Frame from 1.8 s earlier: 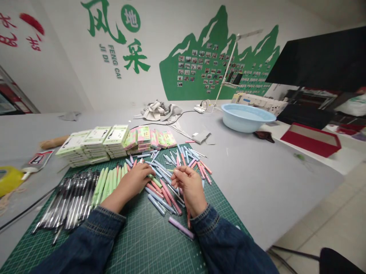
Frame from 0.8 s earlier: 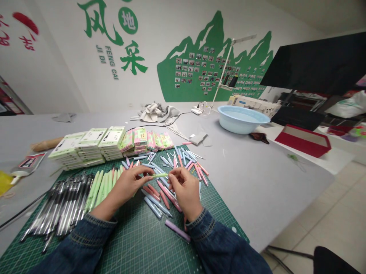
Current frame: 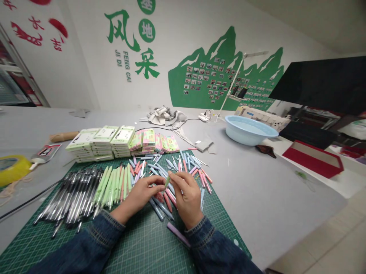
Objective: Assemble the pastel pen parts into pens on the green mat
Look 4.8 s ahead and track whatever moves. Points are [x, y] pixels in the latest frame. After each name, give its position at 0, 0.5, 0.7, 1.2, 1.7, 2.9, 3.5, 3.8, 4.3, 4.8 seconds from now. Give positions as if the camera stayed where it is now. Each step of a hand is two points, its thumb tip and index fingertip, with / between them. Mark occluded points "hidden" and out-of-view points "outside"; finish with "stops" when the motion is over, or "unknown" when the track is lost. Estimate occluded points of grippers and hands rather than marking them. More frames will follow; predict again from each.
green pen barrel: [167, 182] [179, 174] [181, 173] [181, 172] [188, 169] [172, 178] [172, 178] [172, 178] [170, 182] [170, 188]
left hand: [165, 187]/[167, 186] [147, 167]/[147, 165] [138, 172]/[138, 174] [148, 174]/[148, 176] [148, 172]/[148, 172] [160, 156]/[161, 155] [168, 167]/[169, 167] [168, 167]/[169, 167] [169, 168]/[169, 171] [170, 166]/[168, 170]
right hand: [174, 183]/[169, 173] [180, 180]/[181, 168] [181, 179]/[185, 164] [180, 178]/[184, 165] [187, 173]/[191, 163] [173, 184]/[169, 177] [173, 184]/[168, 175] [172, 184]/[169, 174] [169, 185]/[165, 180] [170, 182]/[167, 180]

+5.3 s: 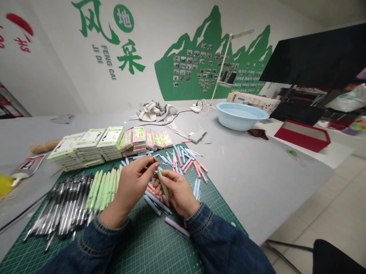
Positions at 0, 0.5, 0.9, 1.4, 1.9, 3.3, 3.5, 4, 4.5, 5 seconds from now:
green pen barrel: [163, 184] [163, 187] [162, 186] [169, 181] [173, 179] [171, 180] [160, 178] stops
green pen cap: [140, 183] [140, 183] [140, 183] [140, 183] [140, 183] [140, 183] [140, 183] [140, 183] [140, 183] [140, 170]
left hand: [157, 165]/[158, 166] [159, 164]/[157, 167] [160, 165]/[159, 167] [134, 168]/[133, 169] [136, 174]/[135, 176] [161, 156]/[160, 154] [154, 161]/[154, 157] [152, 161]/[153, 157] [145, 156]/[149, 153] [145, 172]/[142, 176]
right hand: [161, 177]/[157, 178] [161, 178]/[157, 179] [160, 179]/[157, 179] [168, 171]/[163, 174] [173, 168]/[168, 172] [168, 171]/[163, 176] [161, 175]/[157, 181] stops

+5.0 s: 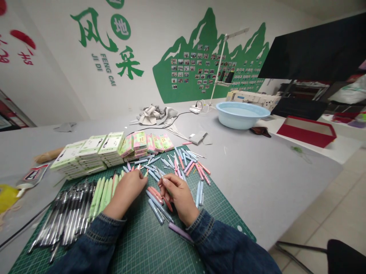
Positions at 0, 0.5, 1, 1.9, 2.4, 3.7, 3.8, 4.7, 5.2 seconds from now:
green pen barrel: [162, 181] [162, 182] [164, 182] [166, 196] [166, 197] [165, 195] [163, 183] [164, 194] [163, 197]
green pen cap: [141, 175] [143, 159] [157, 169] [157, 175] [157, 175] [155, 172] [156, 172] [155, 179] [154, 180]
left hand: [146, 177]/[144, 181] [143, 159]/[143, 158] [158, 171]/[158, 168] [157, 175]/[160, 170] [161, 175]/[163, 168] [155, 169]/[158, 168] [156, 168]/[159, 166] [151, 168]/[157, 171] [151, 168]/[156, 172]
right hand: [164, 179]/[160, 185] [163, 181]/[159, 187] [163, 181]/[160, 183] [161, 184]/[157, 189] [162, 183]/[158, 186] [161, 182]/[158, 187] [160, 185]/[161, 186] [160, 184]/[156, 196] [158, 187]/[157, 197]

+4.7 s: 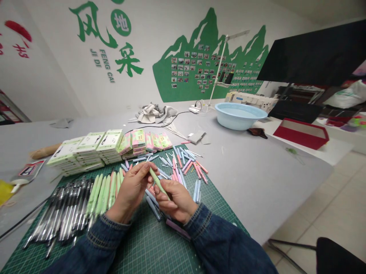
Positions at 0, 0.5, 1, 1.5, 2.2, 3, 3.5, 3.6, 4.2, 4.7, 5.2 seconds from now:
green pen barrel: [163, 191] [162, 194] [162, 196] [154, 178] [152, 184] [96, 193] [100, 192] hidden hidden hidden hidden
green pen cap: [154, 177] [153, 177] [153, 177] [143, 168] [142, 171] [101, 174] [100, 181] hidden hidden hidden hidden
pink pen: hidden hidden hidden hidden hidden hidden [166, 196] [166, 196] [160, 186] [161, 188] [155, 202]
purple pen cap: [178, 230] [178, 230] [178, 230] [178, 230] [178, 230] [178, 230] [178, 230] [178, 230] [178, 230] [178, 230] [172, 236]
left hand: [151, 165]/[156, 168] [150, 166]/[155, 169] [151, 164]/[155, 167] [137, 160]/[140, 160] [139, 160]/[141, 162] [104, 180]/[97, 183] [106, 182]/[100, 186] [113, 177]/[109, 179] [138, 177]/[139, 179] [142, 175]/[144, 175] [148, 178]/[151, 177]
right hand: [159, 181]/[155, 193] [157, 184]/[155, 194] [156, 185]/[153, 194] [161, 181]/[152, 174] [154, 191]/[148, 184] [163, 180]/[163, 178] [167, 177]/[166, 175] [168, 176]/[167, 174] [167, 189]/[162, 189] [168, 190]/[167, 188] [163, 198]/[162, 194]

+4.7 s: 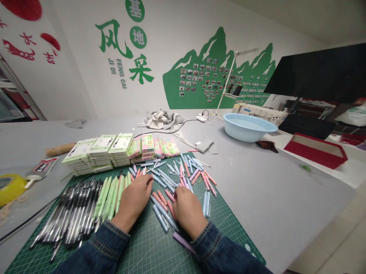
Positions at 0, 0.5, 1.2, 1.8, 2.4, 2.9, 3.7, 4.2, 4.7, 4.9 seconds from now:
pink pen: [170, 196] [164, 211] [166, 197] [162, 188] [161, 183] [158, 181] [104, 196] [109, 193] stops
coral pen barrel: hidden hidden hidden hidden hidden hidden [154, 204] [157, 204] [163, 194] [163, 198]
coral pen cap: hidden hidden hidden hidden hidden hidden [155, 213] [155, 213] [159, 205] [159, 205]
purple pen cap: [184, 243] [180, 251] [183, 252] stops
left hand: [152, 181]/[153, 181] [157, 185]/[159, 184] [162, 179]/[164, 180] [156, 174]/[157, 176] [157, 174]/[159, 175] [162, 179]/[164, 179] [108, 191]/[99, 196] [152, 202]/[155, 204] [157, 201]/[158, 203] [154, 203]/[156, 204]
right hand: [176, 199]/[175, 197] [171, 207]/[170, 203] [165, 191]/[161, 198] [165, 195]/[163, 197] [168, 190]/[164, 199] [167, 190]/[163, 200] [166, 208]/[163, 202] [169, 205]/[167, 199] [162, 207]/[164, 198] [162, 211]/[162, 204]

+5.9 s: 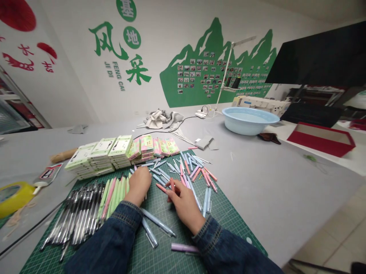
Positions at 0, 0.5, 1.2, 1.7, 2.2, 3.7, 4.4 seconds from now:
coral pen barrel: [172, 184] [183, 180] [181, 185] [185, 183] [185, 182] [175, 191] [168, 190]
light blue pen: [158, 222] [158, 222] [158, 222] [153, 229] stops
left hand: [151, 174]/[149, 176] [164, 182]/[163, 183] [167, 170]/[166, 172] [169, 169]/[171, 169] [170, 174]/[169, 168] [163, 179]/[162, 174] [166, 182]/[174, 178]
right hand: [169, 191]/[167, 190] [175, 187]/[174, 184] [171, 190]/[172, 193] [174, 185]/[175, 188] [173, 184]/[174, 186] [173, 181]/[168, 185] [169, 188]/[165, 191]

